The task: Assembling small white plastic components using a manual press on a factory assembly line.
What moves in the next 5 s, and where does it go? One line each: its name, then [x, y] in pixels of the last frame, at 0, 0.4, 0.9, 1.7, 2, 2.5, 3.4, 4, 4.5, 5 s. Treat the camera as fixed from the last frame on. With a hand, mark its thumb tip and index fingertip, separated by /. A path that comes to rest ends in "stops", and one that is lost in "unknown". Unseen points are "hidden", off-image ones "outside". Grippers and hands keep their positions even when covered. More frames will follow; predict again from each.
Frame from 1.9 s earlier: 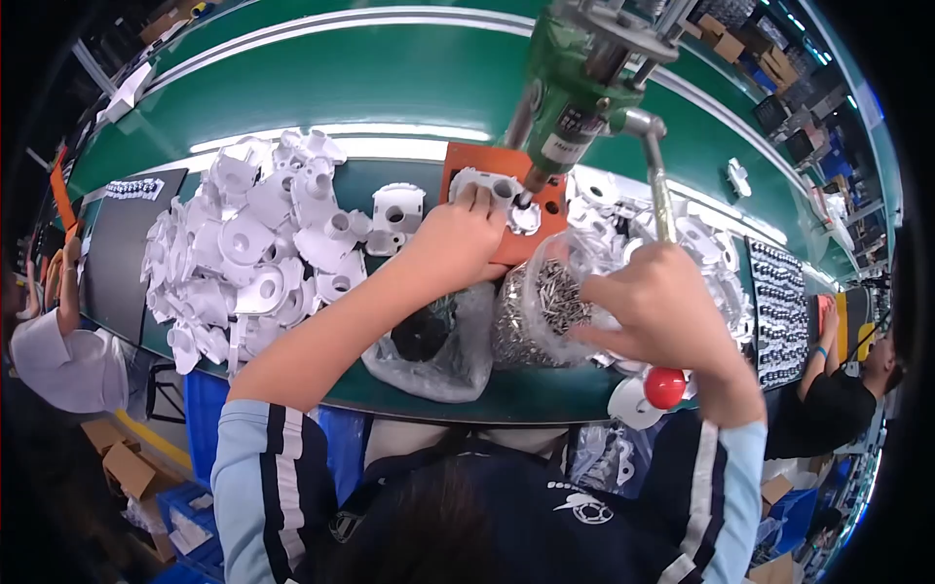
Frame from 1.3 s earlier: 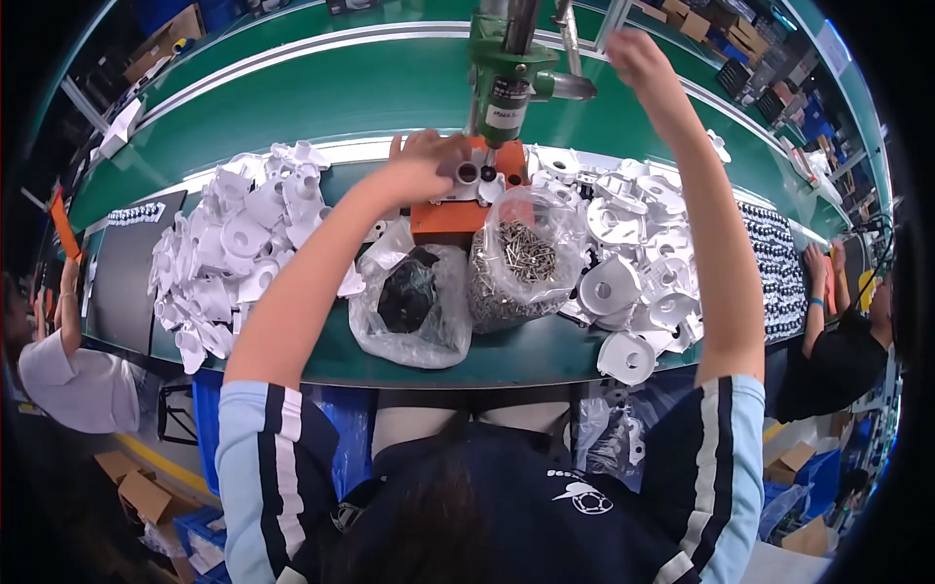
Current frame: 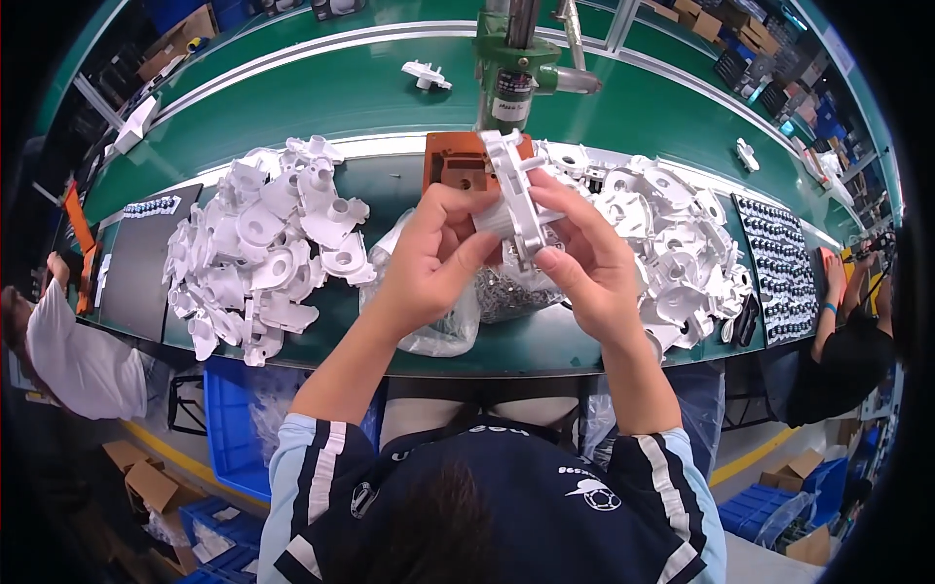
white plastic cover with spout: [500, 209] [498, 228] [515, 230] [478, 155] [474, 167] [467, 170] [467, 170] [467, 170] [475, 168] [467, 168]
white plastic base with pegs: [520, 190] [515, 215] [525, 252] hidden hidden hidden hidden hidden hidden hidden
small black cap: hidden hidden hidden hidden hidden hidden [439, 151] [492, 166] stops
small metal pin: hidden hidden hidden hidden hidden [538, 217] [576, 169] [537, 140] [505, 161] [502, 164]
left hand: [493, 245]/[490, 199] [492, 272]/[483, 235] [484, 302]/[489, 246] [451, 179]/[466, 163] [461, 188]/[465, 177] [451, 226]/[455, 201] [434, 152]/[432, 153] [493, 165]/[502, 148] [468, 167]/[462, 141] [464, 235]/[467, 186]
right hand: [538, 256]/[535, 187] [540, 277]/[527, 213] [561, 231]/[498, 222] [522, 253]/[519, 241] [525, 256]/[522, 244] [548, 218]/[550, 215] [591, 173]/[582, 169] [546, 154]/[541, 138] [506, 160]/[498, 149] [501, 170]/[495, 154]

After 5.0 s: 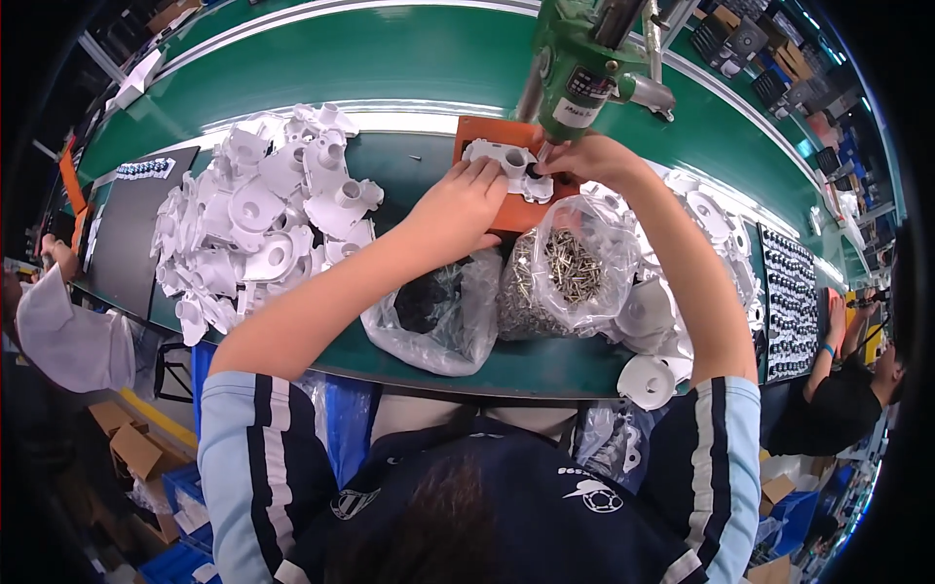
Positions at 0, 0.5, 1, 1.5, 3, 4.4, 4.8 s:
metal press lever with red knob: [653, 39] [674, 35] [741, 187] [659, 46] stops
white plastic cover with spout: [505, 165] [517, 167] [511, 165] [517, 169] [551, 79] stops
white plastic cover with spout: hidden hidden hidden hidden [557, 255] [506, 165] [508, 170]
left hand: [490, 236]/[500, 183] [516, 233]/[508, 190] [514, 232]/[505, 174] [519, 181]/[529, 137] [531, 233]/[542, 197] [489, 193]/[490, 171] [439, 294]/[439, 278]
right hand: [539, 169]/[533, 149] outside [770, 140]/[725, 132] [624, 164]/[620, 134] [563, 236]/[581, 156] [583, 242]/[583, 233] [602, 236]/[593, 233]

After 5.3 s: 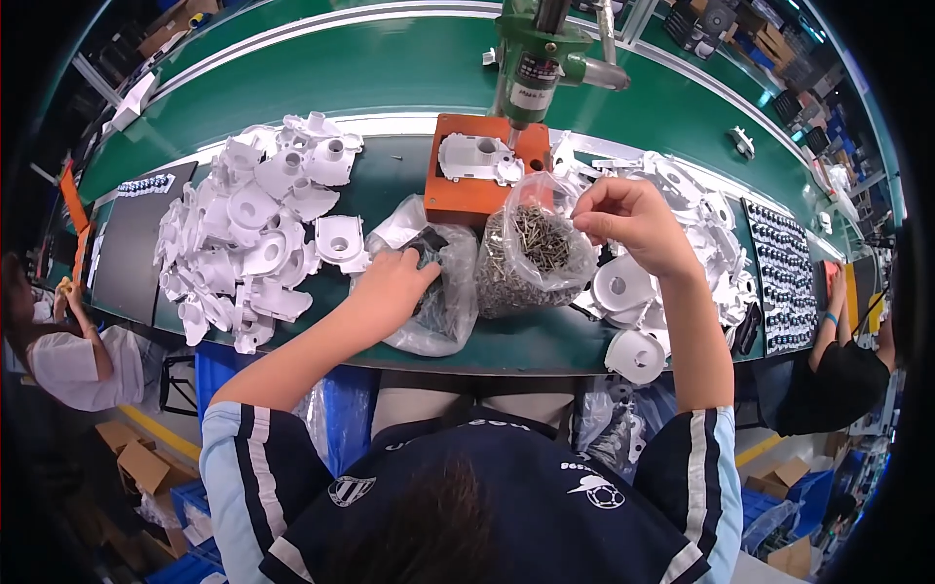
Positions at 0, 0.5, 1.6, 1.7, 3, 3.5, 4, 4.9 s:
metal press lever with red knob: [606, 29] [606, 29] [606, 29] [606, 29] [606, 29] [731, 92] [610, 25] [611, 30]
white plastic cover with spout: [476, 156] [476, 156] [476, 156] [476, 156] [467, 149] [503, 140] [485, 150] [450, 36]
white plastic cover with spout: hidden hidden hidden hidden hidden [362, 139] [362, 139] [339, 138]
small black cap: hidden [455, 126] [506, 160] [506, 161] [503, 161] [503, 161] [508, 157] hidden
small metal pin: [571, 219] [584, 181] [529, 139] [529, 140] hidden hidden hidden hidden
left hand: [407, 284]/[420, 273] [463, 125]/[461, 122] [508, 152]/[516, 139] [508, 152]/[516, 139] [473, 226]/[477, 176] [496, 200]/[496, 173] [477, 165]/[470, 136] [341, 143]/[335, 135]
right hand: [578, 217]/[579, 216] [600, 187]/[589, 182] [536, 144]/[530, 134] [536, 145]/[531, 134] [534, 130]/[532, 124] [774, 77]/[758, 65] outside [614, 114]/[621, 109]

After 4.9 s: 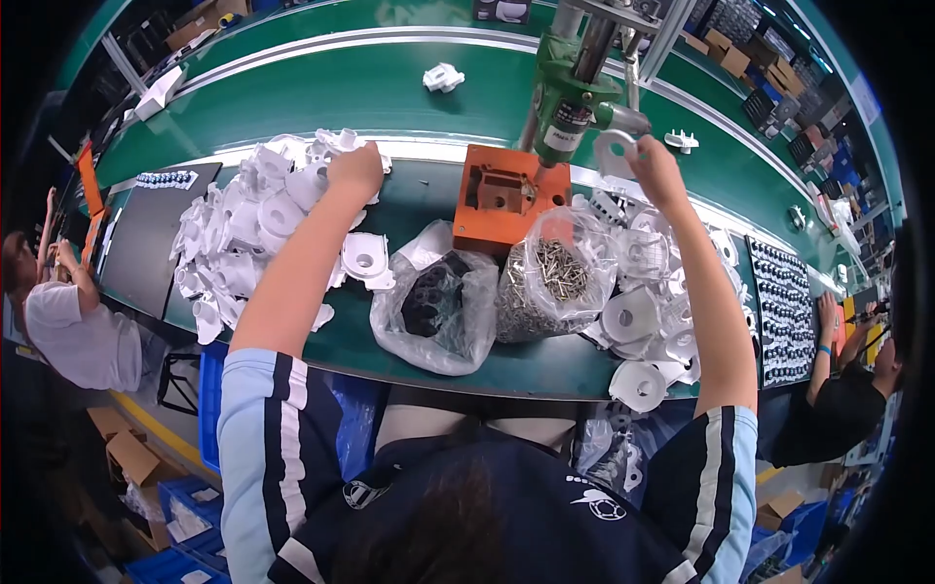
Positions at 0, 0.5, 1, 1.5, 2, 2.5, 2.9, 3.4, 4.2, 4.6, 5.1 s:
white plastic cover with spout: [368, 158] [528, 246] [507, 262] [519, 258] [445, 226] [509, 184] [507, 189] stops
white plastic base with pegs: [617, 152] [569, 241] [543, 270] [533, 267] [456, 245] hidden hidden hidden hidden hidden hidden
left hand: [369, 163]/[364, 154] [509, 265]/[489, 235] [493, 280]/[470, 251] [491, 283]/[480, 242] [435, 280]/[423, 242] [490, 204]/[492, 195] [492, 211]/[487, 200] [480, 208]/[488, 195] [489, 217]/[490, 199] [464, 239]/[461, 232] [425, 274]/[416, 265]
right hand: [629, 154]/[636, 149] [578, 259]/[591, 241] [544, 313]/[576, 274] [517, 310]/[543, 256] [496, 279]/[488, 247] [542, 281]/[546, 272] [546, 280]/[551, 267] [553, 288]/[551, 279] [553, 293]/[550, 284] [547, 282]/[549, 273] [545, 277]/[550, 270]

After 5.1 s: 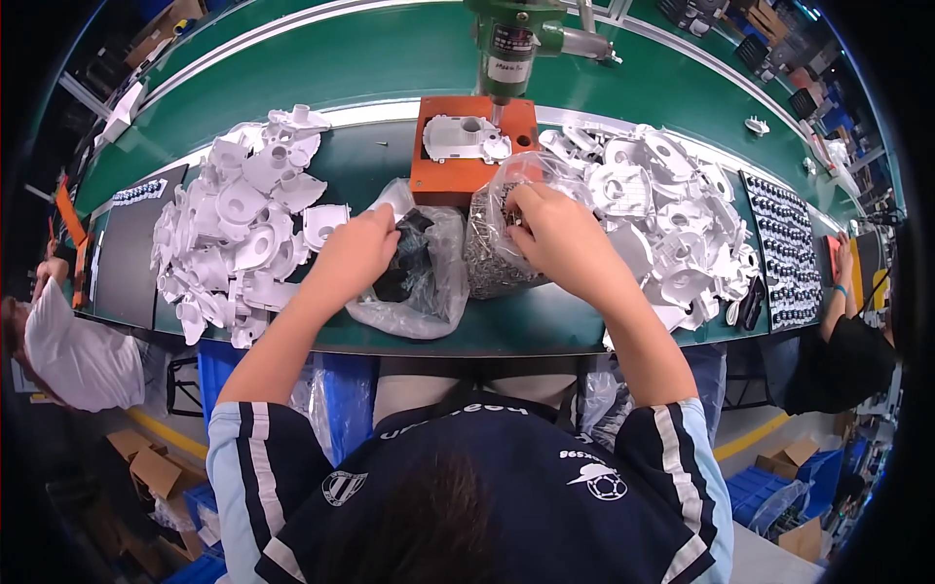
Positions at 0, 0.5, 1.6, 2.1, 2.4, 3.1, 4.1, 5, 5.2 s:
metal press lever with red knob: [587, 16] [587, 16] [587, 16] [587, 16] [587, 16] [587, 16] [587, 16] [666, 49] outside
small black cap: hidden [420, 184] [435, 117] [452, 84] [484, 97] [496, 140] stops
small metal pin: hidden hidden [601, 162] [529, 120] [524, 111] [527, 124] [498, 131] hidden hidden
left hand: [392, 236]/[382, 228] [416, 189]/[424, 176] [435, 106]/[429, 123] [453, 75]/[448, 85] [484, 93]/[474, 93] [496, 134]/[493, 125] [470, 179]/[460, 158] [470, 147]/[459, 134] [476, 144]/[481, 111]
right hand: [517, 224]/[523, 215] [522, 219]/[525, 206] [620, 167]/[605, 160] [537, 117]/[531, 121] [530, 108]/[529, 110] [530, 122]/[521, 116] [504, 127]/[505, 121] [650, 14]/[610, 43] outside

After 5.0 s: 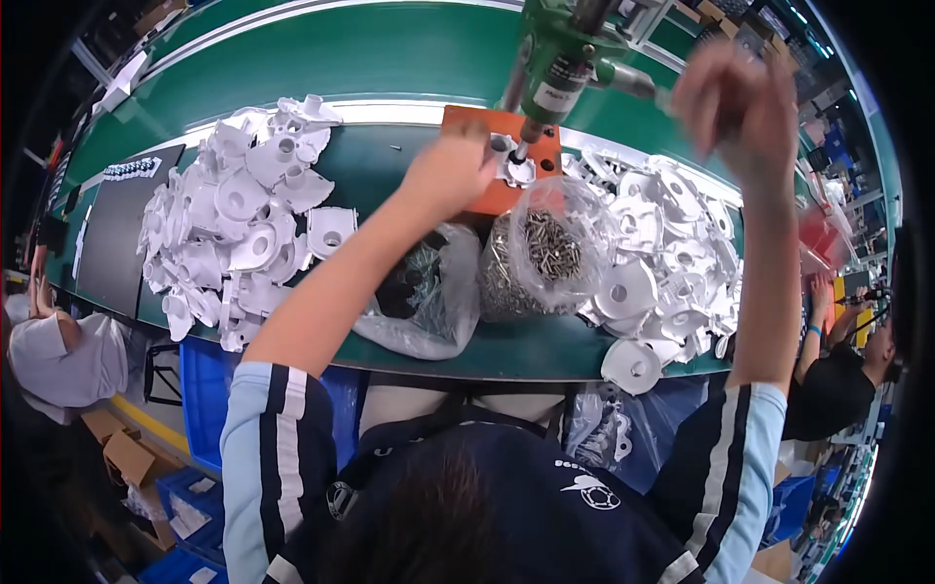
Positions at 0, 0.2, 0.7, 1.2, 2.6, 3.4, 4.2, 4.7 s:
metal press lever with red knob: [730, 124] [638, 31] [642, 45] stops
white plastic cover with spout: [501, 155] [498, 156] [393, 62] [430, 29] [430, 29] [430, 29] [430, 29] hidden
white plastic cover with spout: [332, 232] [332, 232] [332, 232] [331, 240] [432, 211] [484, 156] stops
white plastic base with pegs: hidden hidden hidden [620, 218] [481, 228] hidden hidden hidden
left hand: [483, 165]/[473, 149] [490, 162]/[497, 127] [412, 70]/[393, 48] [347, 301]/[336, 253] [421, 279]/[407, 222] [473, 186]/[476, 172] [406, 292]/[420, 279] [399, 263]/[407, 266]
right hand: [713, 76]/[660, 91] outside [604, 206]/[597, 181] [620, 233]/[620, 198] [496, 223]/[497, 190] [543, 265]/[547, 248] [551, 254]/[542, 241] [563, 265]/[540, 260]

